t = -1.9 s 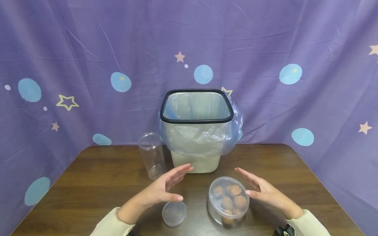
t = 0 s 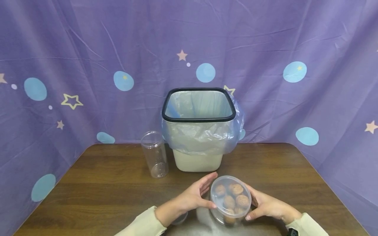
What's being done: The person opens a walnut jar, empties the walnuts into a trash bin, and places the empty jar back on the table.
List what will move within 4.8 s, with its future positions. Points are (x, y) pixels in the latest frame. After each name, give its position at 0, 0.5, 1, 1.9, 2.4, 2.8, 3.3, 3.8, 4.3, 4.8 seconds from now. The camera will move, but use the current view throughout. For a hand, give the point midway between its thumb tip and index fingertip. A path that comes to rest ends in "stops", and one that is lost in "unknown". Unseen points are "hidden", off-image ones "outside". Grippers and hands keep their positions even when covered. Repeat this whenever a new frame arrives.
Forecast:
wide clear plastic jar of walnuts: (230, 202) (229, 201) (228, 202) (224, 197) (224, 189) (222, 186) (214, 184) (212, 188) stops
large round translucent lid: (231, 195) (230, 195) (228, 195) (221, 189) (222, 182) (221, 180) (213, 178) (210, 181) stops
left hand: (212, 189) (213, 192) (212, 192) (204, 185) (204, 179) (202, 176) (192, 171) (190, 172) (193, 180) (194, 180)
right hand: (236, 198) (235, 199) (234, 200) (230, 190) (230, 181) (228, 182) (219, 180) (216, 183) (218, 184) (215, 185)

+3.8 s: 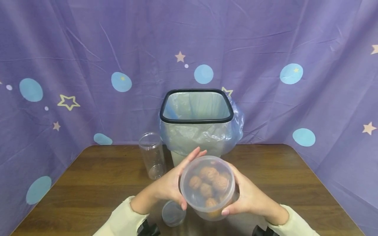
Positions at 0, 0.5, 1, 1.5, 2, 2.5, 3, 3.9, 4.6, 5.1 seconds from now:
wide clear plastic jar of walnuts: (210, 189) (209, 190) (209, 191) (209, 187) (207, 188) (207, 186) (207, 181) (208, 181) (206, 189) (203, 195)
large round translucent lid: (208, 183) (207, 184) (207, 186) (207, 180) (204, 180) (204, 178) (203, 174) (204, 175) (203, 183) (200, 189)
left hand: (187, 173) (191, 181) (192, 182) (192, 178) (191, 178) (191, 176) (191, 176) (188, 177) (180, 178) (183, 180)
right hand: (214, 185) (216, 186) (212, 186) (211, 183) (209, 183) (208, 181) (206, 178) (207, 178) (206, 186) (204, 191)

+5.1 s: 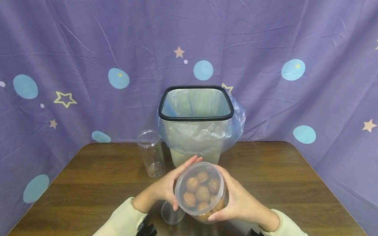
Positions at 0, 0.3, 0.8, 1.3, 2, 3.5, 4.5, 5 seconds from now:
wide clear plastic jar of walnuts: (203, 194) (203, 195) (205, 196) (205, 197) (205, 197) (204, 187) (207, 187) (207, 195)
large round translucent lid: (200, 188) (200, 189) (201, 190) (201, 191) (201, 191) (201, 182) (203, 181) (204, 189)
left hand: (182, 179) (184, 181) (186, 184) (187, 186) (186, 185) (187, 181) (185, 186) (180, 185)

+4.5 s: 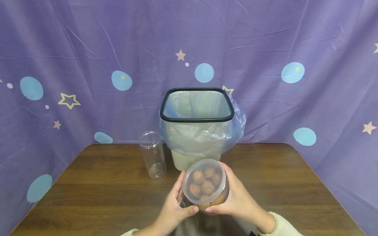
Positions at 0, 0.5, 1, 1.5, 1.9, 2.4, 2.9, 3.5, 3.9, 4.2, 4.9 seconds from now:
wide clear plastic jar of walnuts: (207, 187) (207, 194) (202, 206) (203, 204) (204, 199) (205, 192) (204, 187) (205, 189) (202, 205) (201, 208) (203, 204)
large round translucent lid: (204, 182) (204, 189) (199, 200) (200, 199) (201, 194) (202, 186) (201, 182) (203, 183) (199, 199) (198, 204) (200, 197)
left hand: (186, 186) (181, 184) (183, 192) (183, 193) (185, 190) (188, 185) (188, 183) (183, 181) (177, 188) (179, 193) (182, 190)
right hand: (206, 185) (208, 191) (205, 199) (205, 199) (205, 195) (204, 189) (204, 185) (205, 186) (204, 199) (204, 202) (205, 198)

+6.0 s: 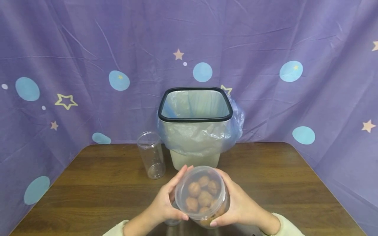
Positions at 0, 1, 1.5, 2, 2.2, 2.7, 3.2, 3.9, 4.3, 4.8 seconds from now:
wide clear plastic jar of walnuts: (204, 198) (228, 189) (239, 179) (248, 171) (251, 168) (258, 157) (260, 150) (265, 138) (265, 128) (259, 117)
large round translucent lid: (200, 192) (187, 185) (189, 188) (196, 196) (199, 200) (207, 210) (214, 217) (219, 212) stops
left hand: (183, 190) (172, 186) (174, 189) (181, 196) (184, 200) (194, 208) (199, 214) (199, 211) (199, 207) (184, 184)
right hand: (206, 195) (227, 185) (241, 177) (249, 170) (252, 167) (260, 157) (261, 149) (266, 137) (267, 125) (261, 114)

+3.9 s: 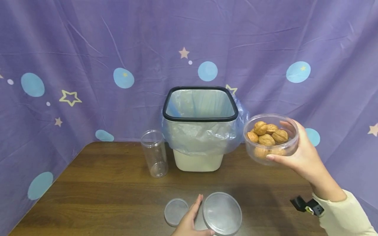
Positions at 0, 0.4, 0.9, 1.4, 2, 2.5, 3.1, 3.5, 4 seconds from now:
wide clear plastic jar of walnuts: (270, 140) (271, 130) (265, 119) (262, 112) (258, 100) (253, 89) (246, 82) (242, 79) (237, 77)
left hand: (202, 211) (202, 207) (188, 183) (161, 154) (152, 124) (159, 110) (161, 103) (164, 99) (168, 96)
right hand: (272, 138) (273, 127) (267, 115) (263, 109) (258, 98) (252, 88) (247, 81) (243, 78) (236, 77)

